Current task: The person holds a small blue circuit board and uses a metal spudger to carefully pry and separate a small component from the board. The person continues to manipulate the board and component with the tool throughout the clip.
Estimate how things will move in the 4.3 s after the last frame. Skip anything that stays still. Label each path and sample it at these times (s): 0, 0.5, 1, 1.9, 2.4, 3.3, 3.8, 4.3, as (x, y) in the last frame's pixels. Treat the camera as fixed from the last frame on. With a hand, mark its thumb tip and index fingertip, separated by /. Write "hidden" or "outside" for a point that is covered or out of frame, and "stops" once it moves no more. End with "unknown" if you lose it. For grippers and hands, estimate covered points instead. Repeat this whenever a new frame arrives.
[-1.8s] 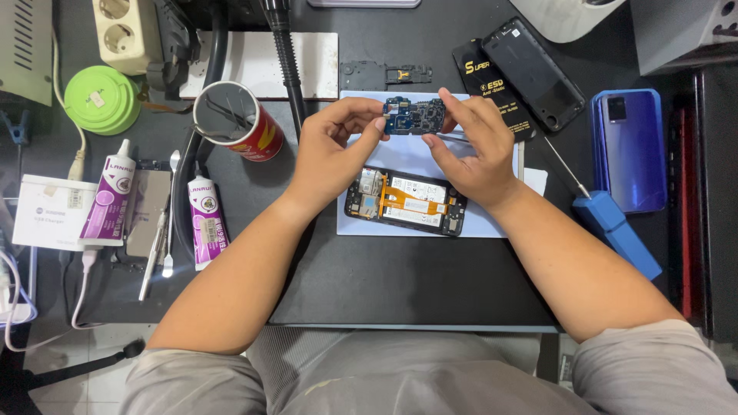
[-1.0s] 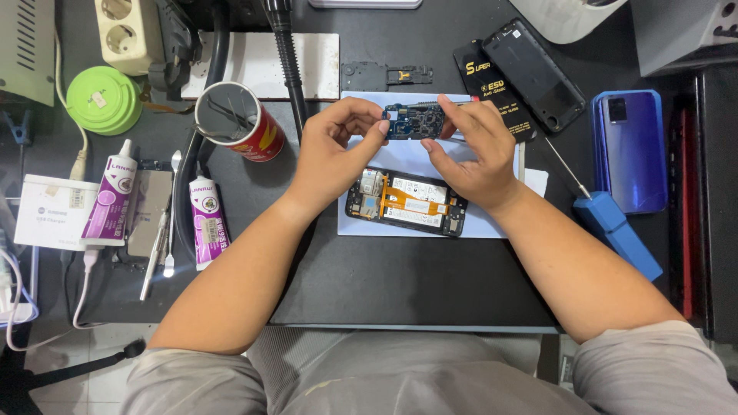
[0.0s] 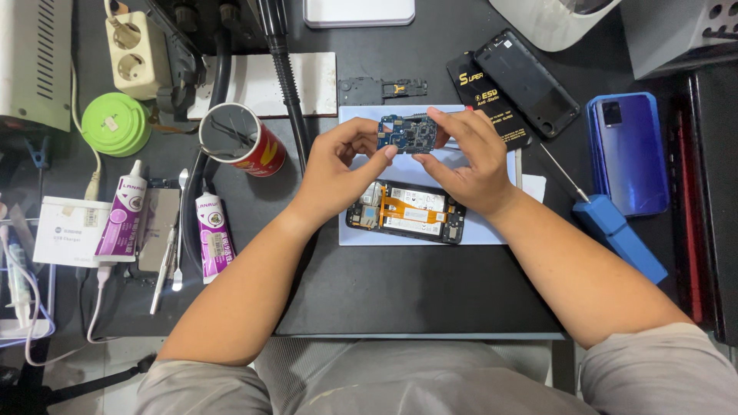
small blue circuit board: (407, 134) (408, 136) (407, 141) (402, 151) (402, 163) (406, 159) (404, 148) (410, 146)
left hand: (393, 153)/(393, 138) (404, 173)/(396, 107) (405, 173)/(401, 117) (405, 178)/(403, 133) (410, 190)/(397, 147) (409, 187)/(385, 140) (404, 178)/(389, 125) (403, 170)/(406, 115)
right hand: (416, 156)/(431, 111) (416, 159)/(432, 112) (415, 164)/(429, 115) (414, 169)/(423, 122) (422, 180)/(420, 133) (423, 177)/(426, 131) (415, 172)/(429, 130) (412, 172)/(421, 123)

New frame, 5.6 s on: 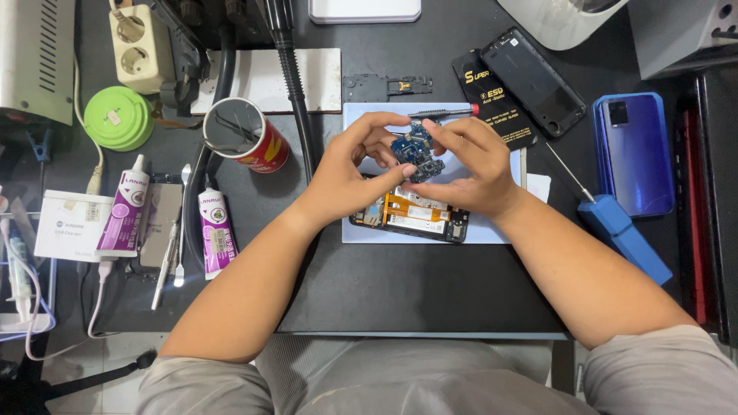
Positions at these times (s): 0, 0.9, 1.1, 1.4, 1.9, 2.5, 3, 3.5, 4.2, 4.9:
small blue circuit board: (416, 153) (395, 143) (402, 142) (408, 149) (410, 152) (409, 153) (406, 159) stops
left hand: (408, 171)/(407, 124) (391, 143)/(392, 134) (397, 144)/(397, 131) (406, 156)/(407, 144) (410, 162)/(410, 147) stops
right hand: (408, 184)/(425, 123) (429, 145)/(437, 123) (424, 159)/(431, 131) (427, 159)/(433, 143) (427, 159)/(436, 150) stops

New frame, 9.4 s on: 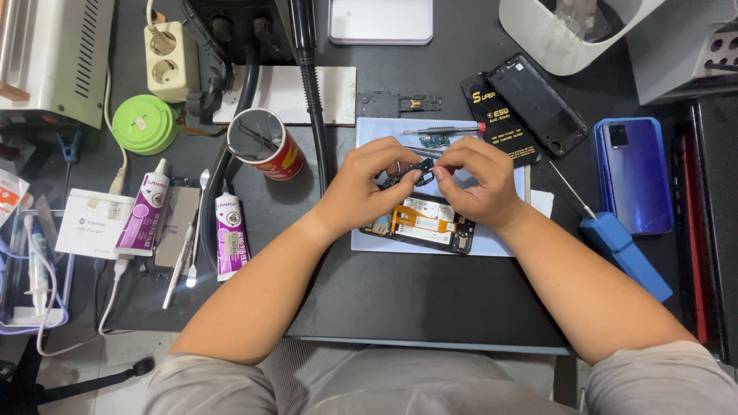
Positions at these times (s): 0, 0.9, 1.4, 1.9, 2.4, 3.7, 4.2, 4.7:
small blue circuit board: (411, 174) (410, 175) (410, 174) (411, 173) (413, 174) (408, 156) (420, 161) (425, 160)
left hand: (416, 179)/(418, 165) (416, 179)/(418, 165) (416, 178)/(417, 165) (417, 178)/(418, 165) (418, 178)/(418, 165) (410, 159)/(399, 145) (417, 176)/(397, 172) (421, 190)/(423, 141)
right hand: (436, 169)/(442, 165) (436, 169)/(442, 167) (435, 170)/(440, 166) (435, 169)/(441, 167) (438, 170)/(443, 167) (435, 173)/(442, 170) (422, 180)/(442, 147) (430, 171)/(443, 138)

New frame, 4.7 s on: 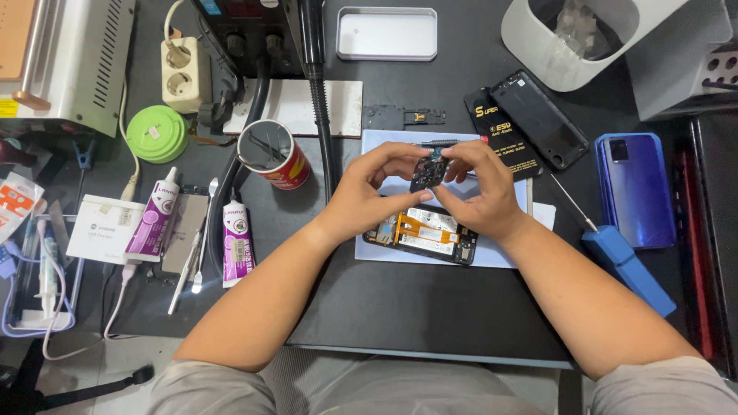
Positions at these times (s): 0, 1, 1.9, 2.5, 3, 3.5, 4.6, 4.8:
left hand: (425, 201)/(427, 154) (409, 163)/(406, 153) (407, 160)/(406, 155) (408, 162)/(406, 160) (408, 163)/(405, 160) (410, 166)/(410, 165) (409, 159)/(407, 143) (421, 201)/(419, 143)

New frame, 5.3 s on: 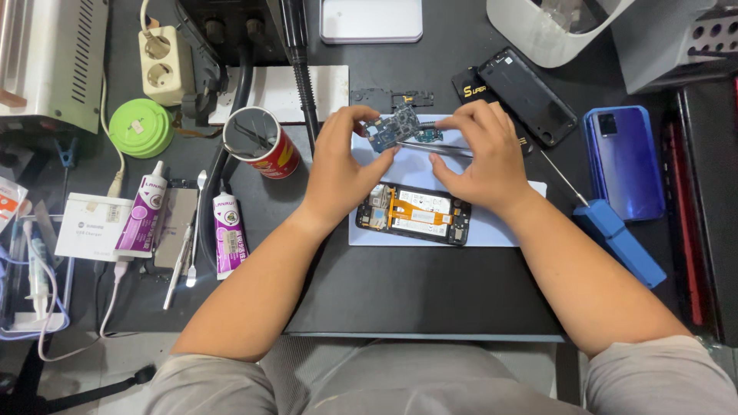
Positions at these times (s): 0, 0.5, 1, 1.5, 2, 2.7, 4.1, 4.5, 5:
small blue circuit board: (392, 129) (414, 152) (409, 158) (408, 160) (419, 161) stops
long metal tweezers: (454, 150) (456, 140) (512, 104) (521, 102) (485, 132) (482, 129) (473, 150) stops
left hand: (395, 152)/(375, 117) (414, 176)/(399, 140) (406, 181)/(394, 147) (407, 180)/(394, 148) (416, 171)/(412, 158) (406, 163)/(403, 157) (417, 189)/(412, 187) (419, 196)/(411, 188) (423, 186)/(411, 180)
right hand: (435, 158)/(441, 131) (441, 140)/(445, 131) (492, 104)/(473, 119) (457, 114)/(474, 84) (428, 152)/(431, 138) (429, 145)/(429, 132) (435, 165)/(431, 157) (437, 163)/(433, 155) (440, 158)/(435, 153)

